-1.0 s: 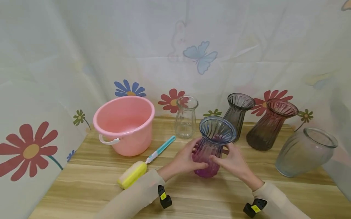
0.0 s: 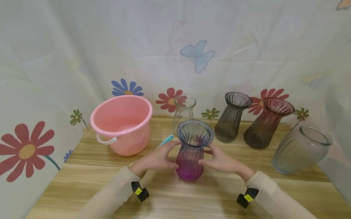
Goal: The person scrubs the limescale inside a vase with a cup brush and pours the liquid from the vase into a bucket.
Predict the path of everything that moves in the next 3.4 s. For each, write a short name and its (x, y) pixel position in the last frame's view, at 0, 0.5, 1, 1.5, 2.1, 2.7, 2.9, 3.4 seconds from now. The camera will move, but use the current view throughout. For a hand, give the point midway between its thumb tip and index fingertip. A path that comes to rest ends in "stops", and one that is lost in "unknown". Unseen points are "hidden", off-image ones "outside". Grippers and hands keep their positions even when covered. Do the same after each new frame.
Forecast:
yellow sponge brush with teal handle: (157, 148) (152, 155) (157, 152) (149, 158) (146, 157) (149, 127) (141, 117) (139, 97)
left hand: (183, 152) (174, 138) (171, 138) (176, 138) (179, 125) (141, 85) (114, 74) (88, 56)

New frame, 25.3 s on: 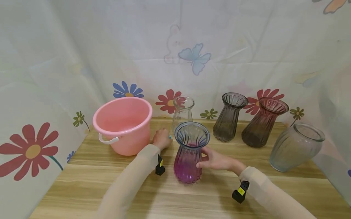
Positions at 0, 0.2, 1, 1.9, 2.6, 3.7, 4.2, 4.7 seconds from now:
blue and purple glass vase: (189, 153) (189, 154) (190, 153) (182, 133) (173, 104) (173, 96) (172, 111) (177, 134)
yellow sponge brush with teal handle: (163, 143) (161, 146) (145, 162) stops
left hand: (173, 136) (176, 133) (115, 114) (102, 117) (101, 116) (100, 114) (151, 120) (177, 137)
right hand: (196, 155) (195, 154) (192, 152) (185, 133) (170, 104) (169, 98) (173, 114) (181, 131)

